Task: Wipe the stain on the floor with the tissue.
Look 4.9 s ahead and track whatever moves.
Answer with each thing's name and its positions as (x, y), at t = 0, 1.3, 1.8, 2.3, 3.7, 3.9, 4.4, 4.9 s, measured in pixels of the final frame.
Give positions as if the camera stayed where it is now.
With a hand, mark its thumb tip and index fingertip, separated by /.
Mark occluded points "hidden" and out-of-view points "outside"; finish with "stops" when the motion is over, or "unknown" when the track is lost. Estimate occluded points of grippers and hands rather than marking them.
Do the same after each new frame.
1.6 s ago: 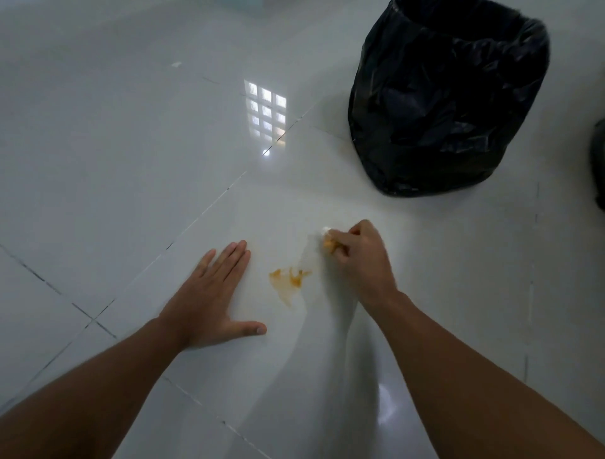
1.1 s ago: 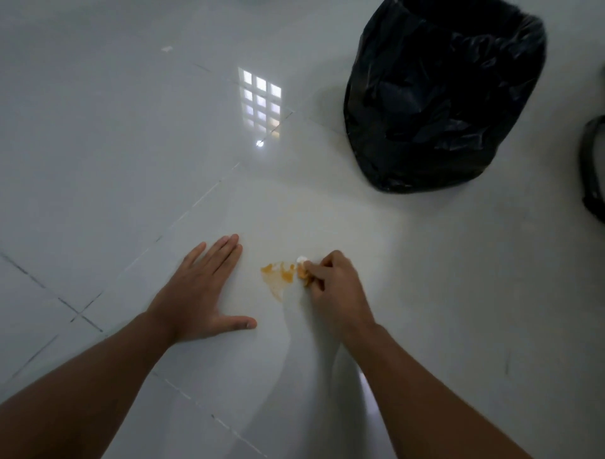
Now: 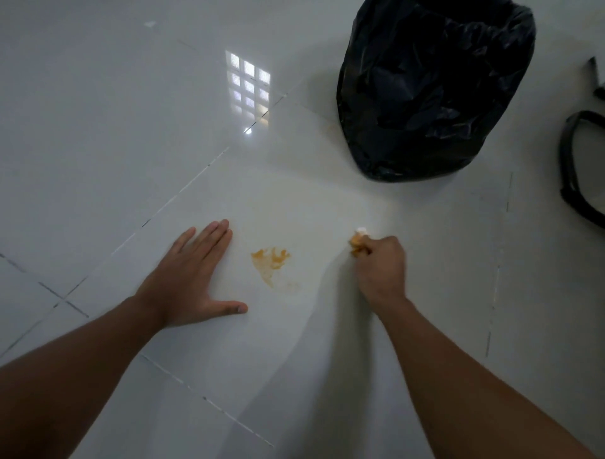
crumpled white tissue with orange stains: (358, 241) (257, 281) (279, 289) (301, 280) (278, 296) (248, 294) (374, 269) (373, 260)
left hand: (246, 305)/(226, 230) (239, 328)/(219, 243) stops
right hand: (367, 246)/(366, 245) (247, 280)/(270, 282) (286, 289)/(278, 282) (297, 280)/(294, 271) (273, 299)/(267, 289) (245, 299)/(245, 290) (378, 265)/(379, 272) (372, 261)/(370, 267)

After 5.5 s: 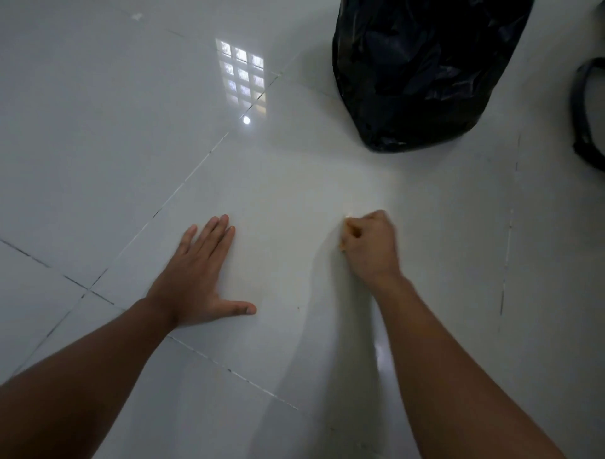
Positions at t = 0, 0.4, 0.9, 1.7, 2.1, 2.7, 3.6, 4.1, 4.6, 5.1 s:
crumpled white tissue with orange stains: (348, 227) (293, 287) (380, 215) (402, 288) (383, 297) (311, 329) (427, 216) (267, 241) (351, 238) (249, 309)
left hand: (255, 306)/(228, 229) (255, 310)/(229, 228) (252, 318)/(233, 236) (257, 323)/(231, 244) (259, 326)/(232, 244) (256, 324)/(231, 248) (256, 324)/(230, 251) (255, 325)/(228, 246) (253, 340)/(228, 242) (253, 338)/(228, 245)
right hand: (347, 227)/(347, 241) (289, 280)/(297, 296) (388, 212)/(385, 227) (404, 285)/(399, 291) (389, 303)/(384, 299) (313, 334)/(308, 340) (427, 213)/(425, 226) (272, 249)/(269, 247) (355, 241)/(352, 248) (264, 315)/(247, 306)

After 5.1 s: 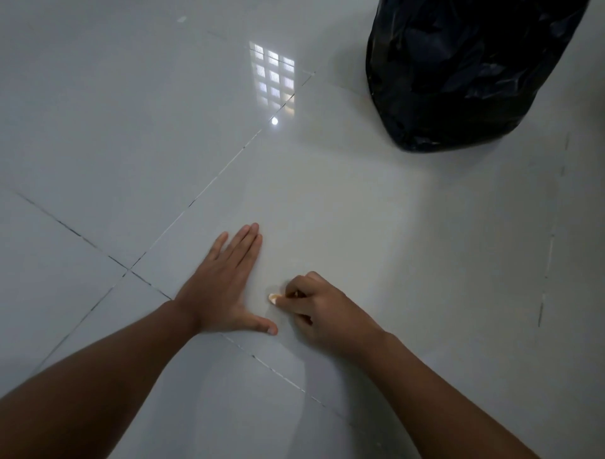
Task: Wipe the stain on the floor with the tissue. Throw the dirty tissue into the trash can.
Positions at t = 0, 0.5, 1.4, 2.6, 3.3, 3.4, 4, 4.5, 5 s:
crumpled white tissue with orange stains: (276, 299) (372, 266) (358, 329) (340, 282) (368, 288) (390, 278) (386, 287) (452, 185) outside
left hand: (279, 327)/(258, 236) (279, 327)/(257, 236) (279, 325)/(258, 237) (280, 321)/(257, 229) (282, 323)/(259, 231) (282, 319)/(260, 230) (319, 282)/(313, 236) (380, 161)/(370, 124) outside
right hand: (290, 306)/(274, 295) (375, 271)/(375, 279) (369, 340)/(358, 329) (340, 286)/(339, 300) (371, 288)/(368, 290) (395, 274)/(391, 277) (388, 281)/(386, 287) (456, 191)/(452, 181) outside

